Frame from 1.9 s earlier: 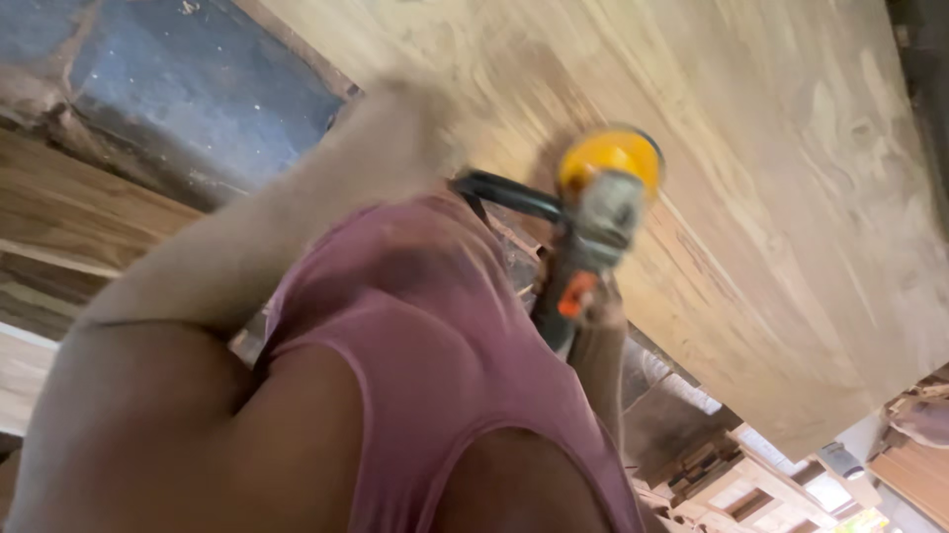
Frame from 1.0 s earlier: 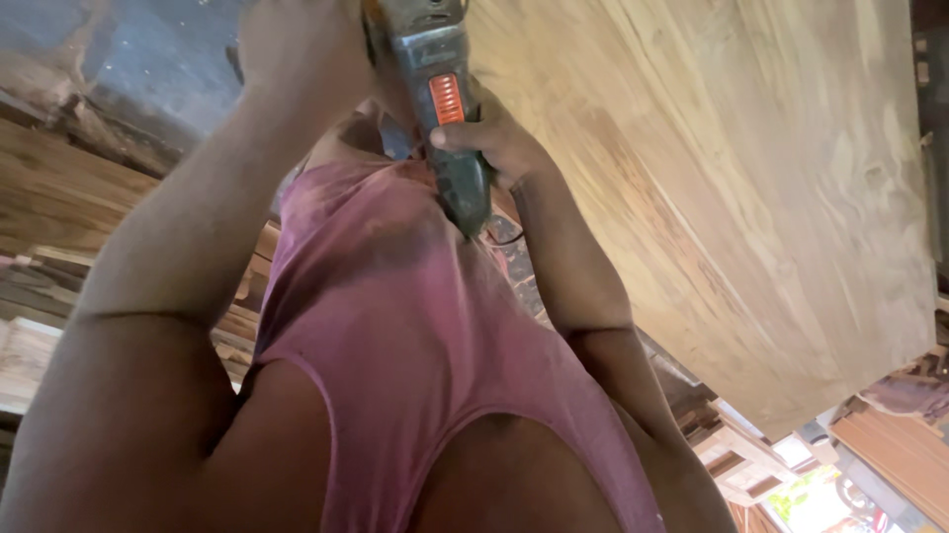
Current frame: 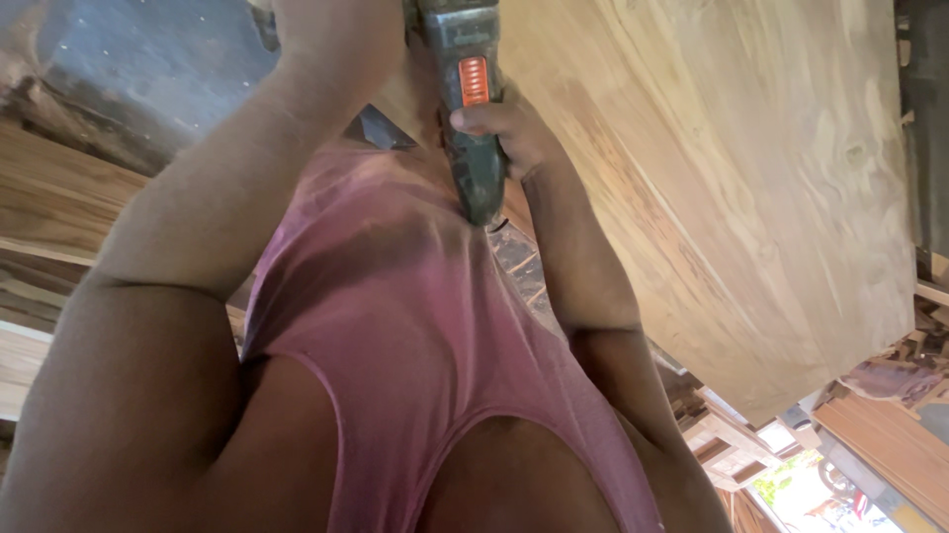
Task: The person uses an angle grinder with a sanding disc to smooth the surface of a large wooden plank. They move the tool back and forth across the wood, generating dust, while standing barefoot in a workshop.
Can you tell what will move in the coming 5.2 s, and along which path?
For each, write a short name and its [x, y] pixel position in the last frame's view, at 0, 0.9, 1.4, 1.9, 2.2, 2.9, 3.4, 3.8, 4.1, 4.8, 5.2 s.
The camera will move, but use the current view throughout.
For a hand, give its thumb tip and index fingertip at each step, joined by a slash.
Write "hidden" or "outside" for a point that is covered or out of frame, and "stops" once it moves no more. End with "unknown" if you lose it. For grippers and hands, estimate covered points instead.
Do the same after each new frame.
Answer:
green angle grinder with yellow disc: [469, 52] [462, 36] [459, 44] [478, 45] [501, 90] [437, 9] [431, 7] [446, 14] [434, 60] [378, 17] [411, 35]
right hand: [457, 121]/[454, 89] [449, 76]/[443, 46] [454, 113]/[445, 85] [472, 121]/[468, 91] [495, 158]/[480, 110] [430, 64]/[423, 45] [426, 75]/[422, 52] [441, 88]/[439, 76] [428, 129]/[424, 82] [381, 86]/[373, 55] [412, 105]/[403, 75]

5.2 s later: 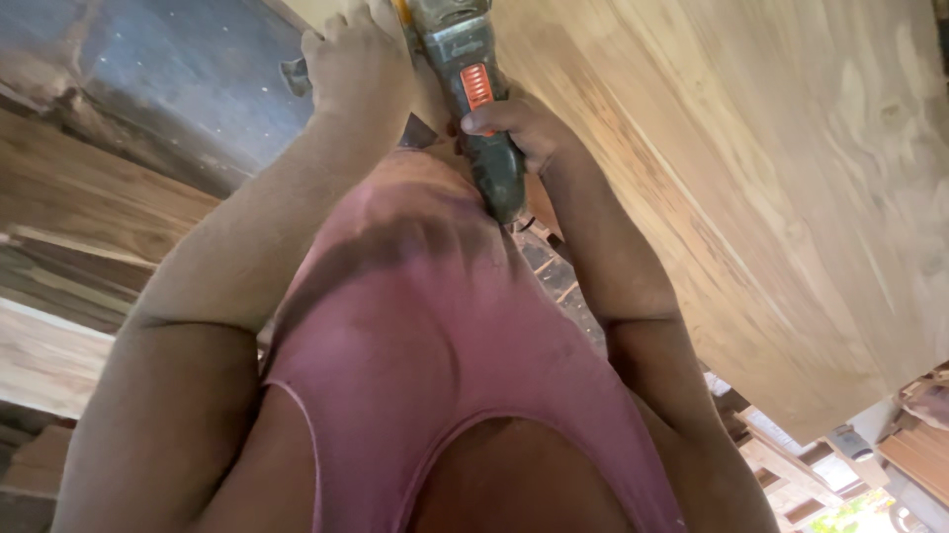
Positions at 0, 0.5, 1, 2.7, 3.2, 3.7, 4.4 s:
green angle grinder with yellow disc: [466, 56] [518, 116] [417, 32] [413, 70] [474, 84] [478, 79] [519, 107]
left hand: [386, 52]/[373, 21] [454, 95]/[448, 64] [351, 37]/outside [336, 18]/[340, 8] [401, 83]/[393, 18] [432, 64]/[401, 6] [460, 105]/[441, 45]
right hand: [471, 123]/[459, 94] [521, 176]/[497, 138] [419, 96]/[413, 65] [409, 67]/[401, 64] [474, 141]/[463, 113] [475, 135]/[472, 125] [516, 164]/[503, 139]

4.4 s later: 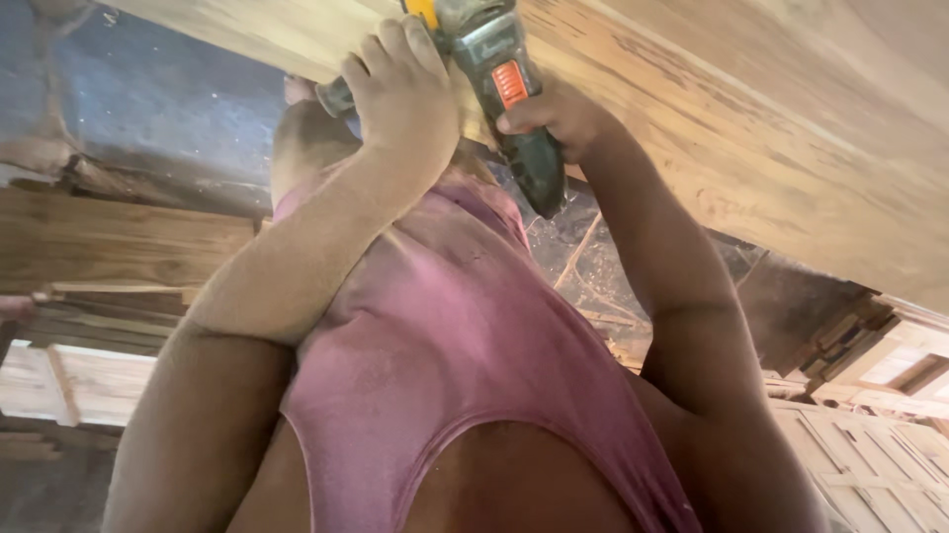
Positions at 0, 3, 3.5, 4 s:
green angle grinder with yellow disc: [495, 59] outside outside outside
right hand: [505, 121]/[489, 98] [368, 51]/[365, 49] outside [509, 26]/[482, 3]

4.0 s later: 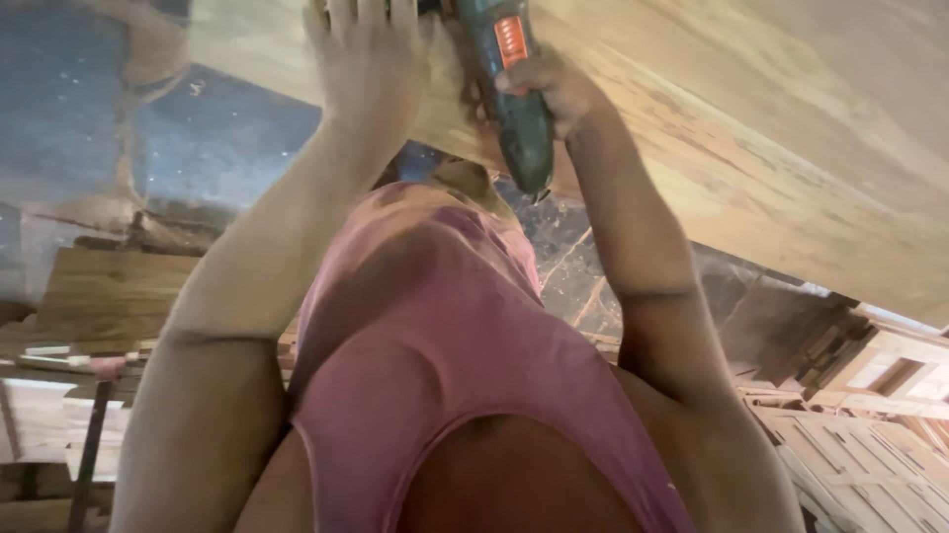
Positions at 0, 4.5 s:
green angle grinder with yellow disc: [501, 27] outside
left hand: [420, 29]/outside outside
right hand: [507, 82]/[480, 60] [419, 20]/[406, 8]

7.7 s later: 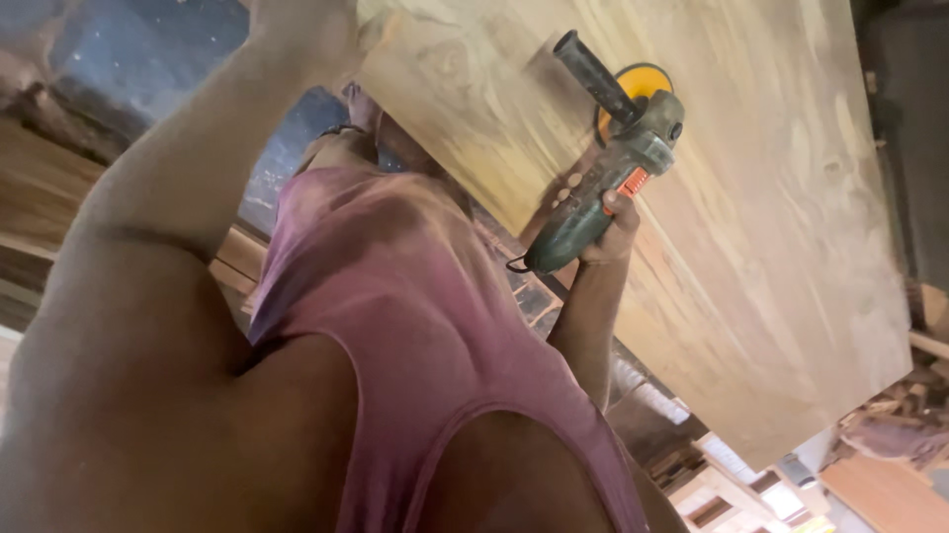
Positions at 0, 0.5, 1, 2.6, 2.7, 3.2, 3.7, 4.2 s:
green angle grinder with yellow disc: [617, 170] [467, 91] [438, 51] [467, 31] [470, 34] [550, 112] [668, 269] [692, 230]
left hand: [383, 33]/[338, 18] [323, 89]/[297, 45] [306, 33]/[294, 42] unknown
right hand: [611, 195]/[584, 171] [467, 150]/[452, 119] [424, 92]/[412, 80] [454, 84]/[444, 67] [459, 90]/[449, 73] [539, 163]/[520, 137] [669, 286]/[660, 250] [694, 249]/[677, 212]

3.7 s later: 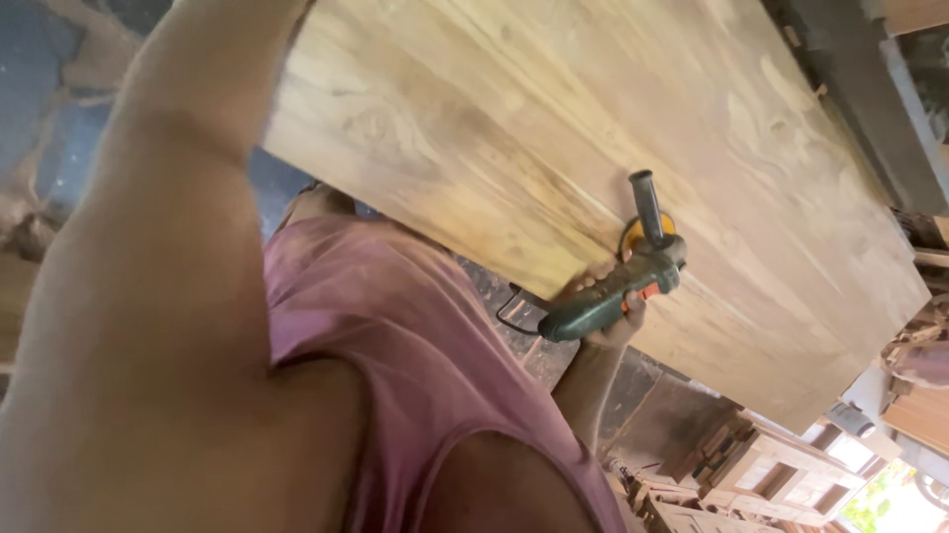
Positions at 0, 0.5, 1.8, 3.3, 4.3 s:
green angle grinder with yellow disc: [626, 281] [637, 241] [383, 162] [533, 199] [398, 132]
left hand: [360, 31]/[339, 22] [373, 60]/[347, 56] unknown
right hand: [630, 298]/[614, 265] [642, 258]/[619, 227] [399, 215]/[382, 196] [533, 238]/[508, 209] [400, 179]/[394, 161]

